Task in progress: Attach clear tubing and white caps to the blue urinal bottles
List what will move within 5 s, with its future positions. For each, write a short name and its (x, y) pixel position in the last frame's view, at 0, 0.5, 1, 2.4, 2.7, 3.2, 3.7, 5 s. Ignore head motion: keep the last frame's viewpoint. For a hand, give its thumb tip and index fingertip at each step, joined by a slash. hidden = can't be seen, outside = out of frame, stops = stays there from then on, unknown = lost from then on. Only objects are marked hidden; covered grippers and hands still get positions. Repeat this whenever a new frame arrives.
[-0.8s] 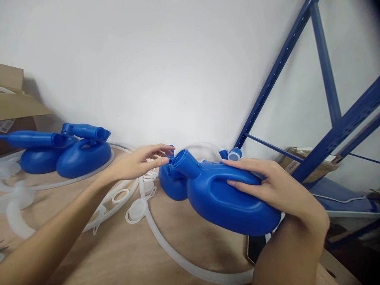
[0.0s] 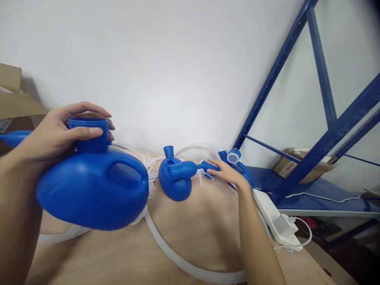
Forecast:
blue urinal bottle: (93, 186) (94, 175) (100, 178) (201, 223) stops
blue funnel attachment: (206, 167) (209, 168) (211, 169) (185, 169) (185, 173) (186, 176) (189, 178) (178, 147)
clear corrugated tube: (177, 259) (177, 259) (177, 259) (154, 254) (143, 258) (147, 258) (153, 257) (144, 252)
white cap with ring: hidden hidden hidden (164, 171) (163, 174) (166, 179) (167, 183) (160, 138)
left hand: (114, 129)/(110, 116) (116, 130)/(113, 121) (122, 134)/(119, 123) (167, 192)/(175, 158) (166, 198)/(167, 161) (171, 198)/(163, 168) (171, 205)/(160, 169) (161, 163)/(163, 158)
right hand: (207, 168)/(206, 159) (214, 171)/(216, 166) (213, 175)/(218, 174) (196, 189)/(196, 156) (198, 191)/(199, 162) (198, 192)/(196, 165) (201, 195)/(197, 167) (180, 163)/(193, 147)

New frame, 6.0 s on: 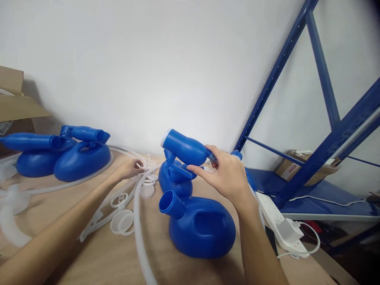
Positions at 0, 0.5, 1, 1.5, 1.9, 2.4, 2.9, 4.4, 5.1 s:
blue funnel attachment: (186, 149) (201, 149) (195, 164) (188, 176) (207, 164) (209, 166) (212, 165) (164, 161) (167, 161)
clear corrugated tube: (143, 257) (142, 260) (146, 262) (144, 265) (145, 265) (148, 264) (160, 261) (131, 259) (133, 260)
white cap with ring: (167, 138) (179, 138) (171, 160) (158, 174) (146, 183) (139, 188) stops
left hand: (149, 168)/(144, 167) (145, 166)/(148, 162) (153, 161)/(154, 157) (159, 181)/(146, 182) (137, 181)/(136, 179) (144, 183)/(153, 177) (150, 177)/(151, 169) (163, 157)/(157, 147) (167, 158)/(161, 145)
right hand: (188, 164)/(201, 150) (202, 165)/(215, 148) (206, 183)/(209, 154) (205, 190)/(204, 160) (223, 181)/(224, 152) (223, 182)/(222, 153) (226, 180)/(231, 155) (189, 173)/(188, 151) (189, 172)/(196, 168)

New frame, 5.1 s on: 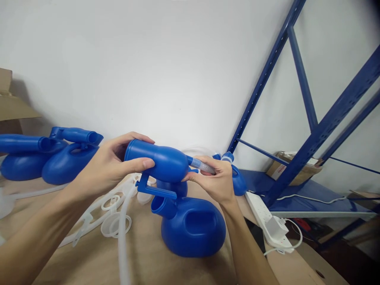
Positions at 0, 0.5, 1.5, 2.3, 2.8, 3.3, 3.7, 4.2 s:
blue urinal bottle: (193, 227) (193, 227) (193, 227) (193, 227) (204, 244) (189, 246) stops
blue funnel attachment: (159, 162) (159, 160) (158, 163) (199, 207) (202, 208) (189, 210) stops
clear corrugated tube: (123, 257) (121, 250) (119, 252) (139, 262) (146, 266) (137, 267) (117, 277) outside
left hand: (157, 159)/(153, 146) (156, 155)/(151, 143) (159, 148)/(148, 147) (189, 225)/(198, 199) (205, 246)/(202, 194) (143, 179)/(136, 174) (133, 169)/(133, 166) (114, 127)/(115, 121)
right hand: (180, 172)/(186, 168) (181, 164)/(203, 176) (181, 165)/(201, 176) unknown

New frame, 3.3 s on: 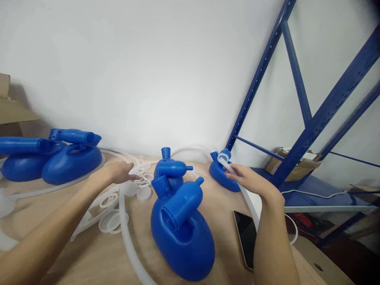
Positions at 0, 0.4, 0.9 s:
clear corrugated tube: (134, 260) (114, 269) (156, 274)
left hand: (140, 177)/(133, 172) (131, 167)/(131, 164) (109, 127)/(111, 121)
right hand: (225, 173)/(222, 173) (229, 158)/(229, 151) (243, 139)/(244, 129)

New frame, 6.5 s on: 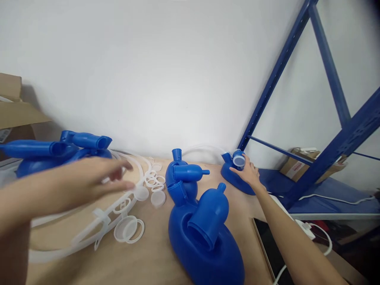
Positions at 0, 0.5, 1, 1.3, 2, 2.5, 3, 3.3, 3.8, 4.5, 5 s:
blue urinal bottle: (206, 251) (213, 253) (237, 268) (230, 233) (222, 184) stops
blue funnel attachment: (209, 217) (203, 216) (230, 232) (229, 193) hidden hidden hidden (221, 164) stops
blue urinal bottle: (239, 178) (240, 189) (259, 181) (274, 178) (286, 186) (247, 199) (247, 208) (242, 214) (242, 222) (251, 217) (254, 218)
blue funnel attachment: (239, 157) (239, 162) (251, 149) (270, 141) (257, 142) (211, 163) (213, 167) (208, 170) (205, 175) (219, 170) (217, 170)
clear corrugated tube: (201, 148) (201, 150) (208, 138) (207, 124) (187, 117) (125, 149) (127, 155) (127, 157) (130, 164) (133, 161) (141, 173)
white connector cap with ring: hidden hidden (239, 146) (256, 133) (235, 128) hidden hidden hidden hidden (196, 167) (189, 159)
white cap with strap: (239, 161) (232, 163) (242, 153) (260, 147) (245, 165) (206, 193) (202, 189) (199, 191) (197, 191) (214, 189) (210, 189)
right hand: (232, 167)/(244, 156) (234, 172)/(242, 169) (248, 164)/(257, 158) (262, 159)/(275, 151) (261, 164)/(264, 145) (221, 181)/(218, 161) (215, 188)/(218, 177) (214, 192)/(214, 181) (209, 196)/(209, 188) (224, 194)/(221, 185) (223, 191)/(224, 186)

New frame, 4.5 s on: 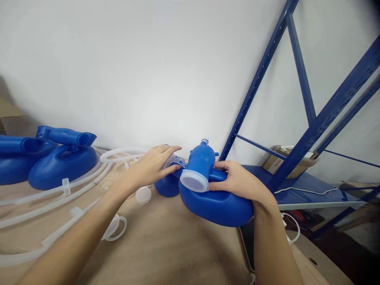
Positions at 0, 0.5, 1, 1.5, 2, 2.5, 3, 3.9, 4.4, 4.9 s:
blue urinal bottle: (216, 201) (217, 201) (225, 199) (222, 203) (186, 220) (184, 225) (194, 235) (187, 232) stops
blue funnel attachment: (199, 164) (197, 163) (210, 162) (210, 163) (172, 191) (184, 193) (190, 200) (186, 198) (181, 200) (181, 170)
clear corrugated tube: (110, 154) (118, 166) (123, 163) (123, 154) (110, 156) (93, 159) stops
white connector cap with ring: (176, 161) (171, 154) (178, 154) (175, 158) (150, 185) (161, 179) (149, 179) (134, 174) (134, 174) hidden
white cap with strap: (194, 181) (190, 181) (205, 185) (210, 184) (165, 213) (178, 211) (190, 224) (179, 218) (169, 216) (156, 177)
left hand: (179, 165)/(181, 149) (175, 154)/(171, 161) (169, 145)/(171, 145) (127, 162)/(133, 149) unknown
right hand: (202, 185)/(201, 177) (201, 183)/(204, 179) (214, 182)/(209, 171) (212, 184)/(205, 168) (181, 207)/(181, 194) (185, 210)/(183, 192) (190, 216)/(185, 199) (190, 219)/(194, 176) (191, 206)/(191, 175) (184, 177)/(179, 152)

